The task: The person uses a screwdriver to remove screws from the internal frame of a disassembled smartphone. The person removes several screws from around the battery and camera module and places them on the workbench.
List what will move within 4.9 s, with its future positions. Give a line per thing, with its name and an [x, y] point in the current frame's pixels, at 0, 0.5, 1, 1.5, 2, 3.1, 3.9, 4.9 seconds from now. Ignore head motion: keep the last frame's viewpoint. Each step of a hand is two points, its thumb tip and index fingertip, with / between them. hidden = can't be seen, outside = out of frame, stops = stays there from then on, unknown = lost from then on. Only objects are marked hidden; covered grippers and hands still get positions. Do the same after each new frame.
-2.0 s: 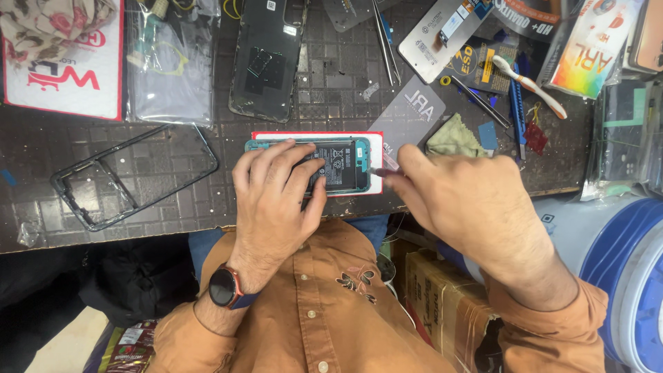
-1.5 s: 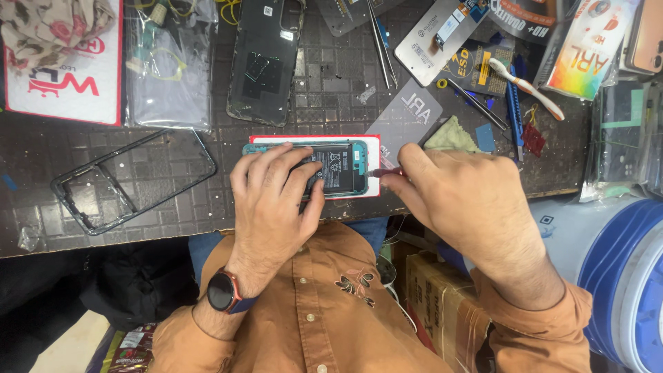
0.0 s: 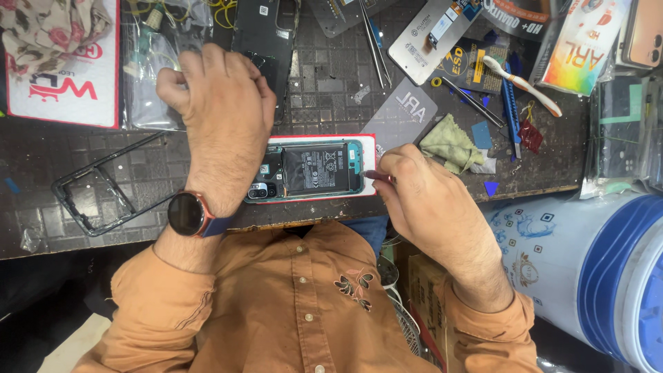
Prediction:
red precision screwdriver: [380, 176] [389, 167] [430, 151] [414, 225] [411, 229] [421, 189] [407, 197] [384, 197]
left hand: [257, 84]/[242, 77] [230, 88]/[249, 107] [282, 169]/[308, 189] [313, 193]/[324, 216] [318, 194]/[327, 214] [330, 188]/[327, 180] stops
right hand: [375, 185]/[386, 165] [372, 176]/[394, 147] [394, 161]/[470, 121] [361, 216]/[502, 212] [357, 214]/[487, 221] [389, 191]/[476, 174] [373, 193]/[445, 184] [393, 207]/[412, 202]

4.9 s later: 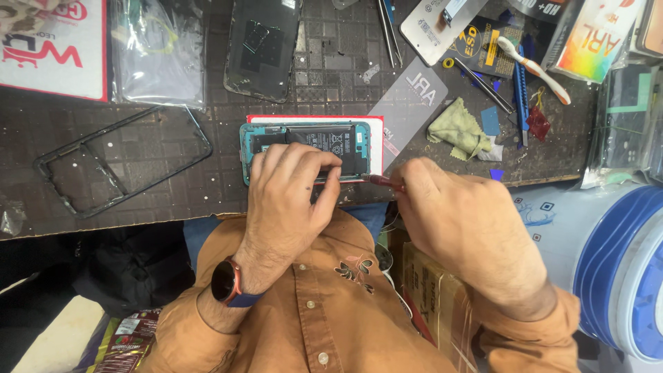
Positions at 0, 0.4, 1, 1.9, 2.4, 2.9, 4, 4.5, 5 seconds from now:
red precision screwdriver: [387, 183] [381, 182] [387, 179] [389, 182] [386, 185] [379, 184] [384, 182] [381, 166] [429, 192]
left hand: [334, 172]/[333, 163] [335, 172]/[333, 162] [333, 173]/[332, 164] [334, 175]/[331, 164] [334, 174]/[331, 163] [279, 73]/[268, 73] [215, 0]/outside [245, 76]/[268, 100] [313, 165]/[327, 191]
right hand: [396, 194]/[417, 189] [389, 197]/[410, 184] [385, 191]/[414, 180] [380, 186]/[422, 182] [383, 197]/[412, 182] [378, 197]/[402, 181] [380, 195]/[390, 165] [367, 179]/[394, 139] [379, 193]/[522, 167]

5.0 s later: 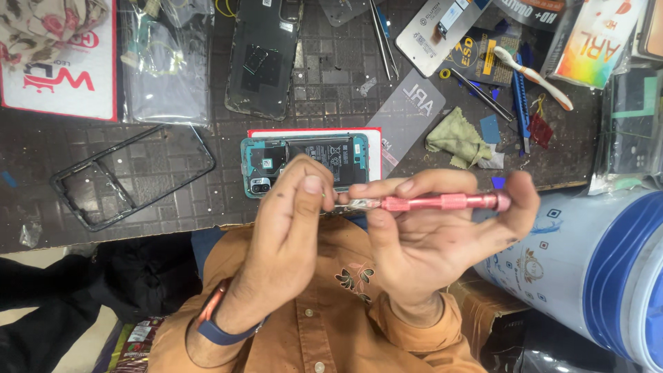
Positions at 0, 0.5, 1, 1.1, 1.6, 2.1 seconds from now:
red precision screwdriver: [427, 202] [425, 212] [430, 208] [447, 203] [423, 186] [422, 156]
left hand: [312, 176]/[327, 202] [328, 180]/[336, 199] [319, 182]/[340, 199] [312, 190]/[340, 193] [337, 179]/[335, 163] [339, 178]/[335, 163]
right hand: [377, 203]/[519, 176] [370, 202]/[501, 208] [380, 202]/[531, 198] [398, 198]/[548, 196] [391, 185]/[475, 176] [392, 157]/[479, 145]

